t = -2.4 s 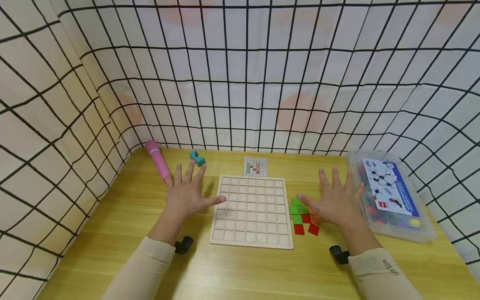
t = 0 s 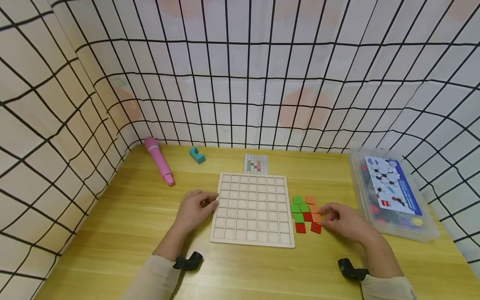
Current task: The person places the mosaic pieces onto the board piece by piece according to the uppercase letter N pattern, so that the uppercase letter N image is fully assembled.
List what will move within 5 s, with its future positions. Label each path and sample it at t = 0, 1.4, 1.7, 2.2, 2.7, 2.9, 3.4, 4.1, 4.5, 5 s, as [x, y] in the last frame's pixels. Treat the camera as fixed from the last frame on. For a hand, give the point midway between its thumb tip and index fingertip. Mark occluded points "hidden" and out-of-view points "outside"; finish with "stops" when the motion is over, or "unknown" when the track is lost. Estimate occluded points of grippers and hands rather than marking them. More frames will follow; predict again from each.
orange square tile: [317, 217] [311, 211] [298, 210] [276, 202] [265, 197] stops
right hand: [322, 218] [315, 214] [303, 213] [280, 204] [271, 198] [270, 196] [268, 196] [279, 194] [300, 193] [314, 195]

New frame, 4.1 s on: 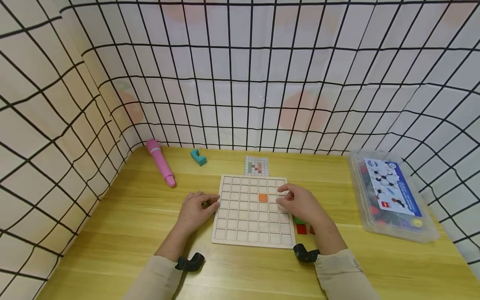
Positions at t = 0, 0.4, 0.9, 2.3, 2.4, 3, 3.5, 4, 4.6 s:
orange square tile: [314, 209] [314, 209] [314, 209] [313, 210] [314, 210] [313, 211] [315, 209] [301, 205] [282, 207]
right hand: [280, 195] [301, 194] [314, 196] [318, 212] [318, 213] [318, 213] [319, 210] [305, 207] [286, 208]

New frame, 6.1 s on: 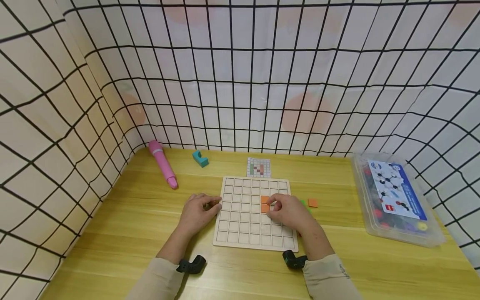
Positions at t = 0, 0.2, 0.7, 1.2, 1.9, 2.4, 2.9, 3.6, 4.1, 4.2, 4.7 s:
orange square tile: [313, 203] [313, 203] hidden hidden [313, 203] [313, 203] [312, 203] [300, 202] [286, 209] [281, 211] [268, 218]
right hand: [271, 209] [273, 207] [292, 202] [309, 200] [317, 203] [318, 203] [317, 204] [303, 204] [290, 211] [286, 213] [274, 219]

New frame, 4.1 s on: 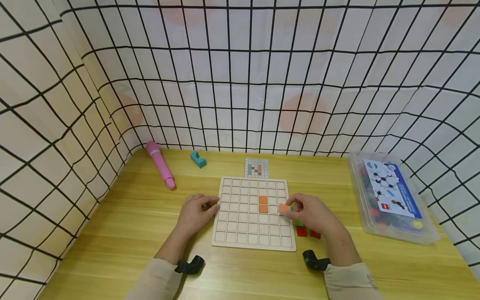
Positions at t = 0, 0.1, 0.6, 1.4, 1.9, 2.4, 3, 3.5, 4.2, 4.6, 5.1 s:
orange square tile: [283, 208] [279, 211] [266, 217] stops
red square tile: [316, 234] [316, 234] [316, 234] [316, 234] [316, 234] [316, 234] [316, 234] [316, 233] [317, 231] [308, 227] [290, 225]
right hand: [288, 210] [284, 212] [272, 218] [270, 217] [291, 211] [310, 220] [318, 231] [320, 234] [320, 232] [310, 229] [293, 228]

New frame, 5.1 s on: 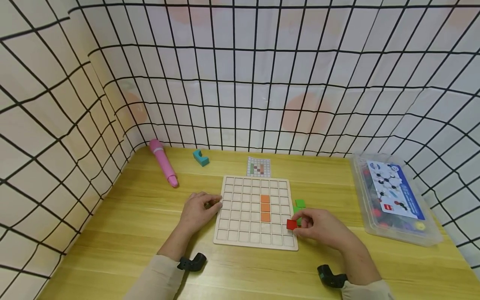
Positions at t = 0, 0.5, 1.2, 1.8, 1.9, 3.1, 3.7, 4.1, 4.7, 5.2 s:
red square tile: [292, 224] [276, 225] [267, 227] stops
right hand: [295, 227] [281, 228] [272, 228] [272, 227] [274, 227] [309, 231] [309, 233] stops

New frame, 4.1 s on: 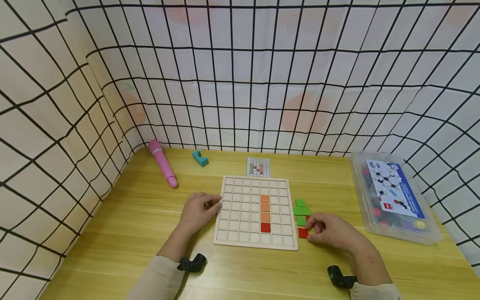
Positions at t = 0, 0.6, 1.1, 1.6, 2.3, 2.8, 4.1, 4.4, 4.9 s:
red square tile: [303, 233] [304, 234] [304, 233] [303, 230] [282, 225] [267, 222] [255, 216] stops
right hand: [309, 234] [308, 235] [309, 235] [308, 232] [288, 227] [274, 224] [260, 216] [261, 216] [271, 216]

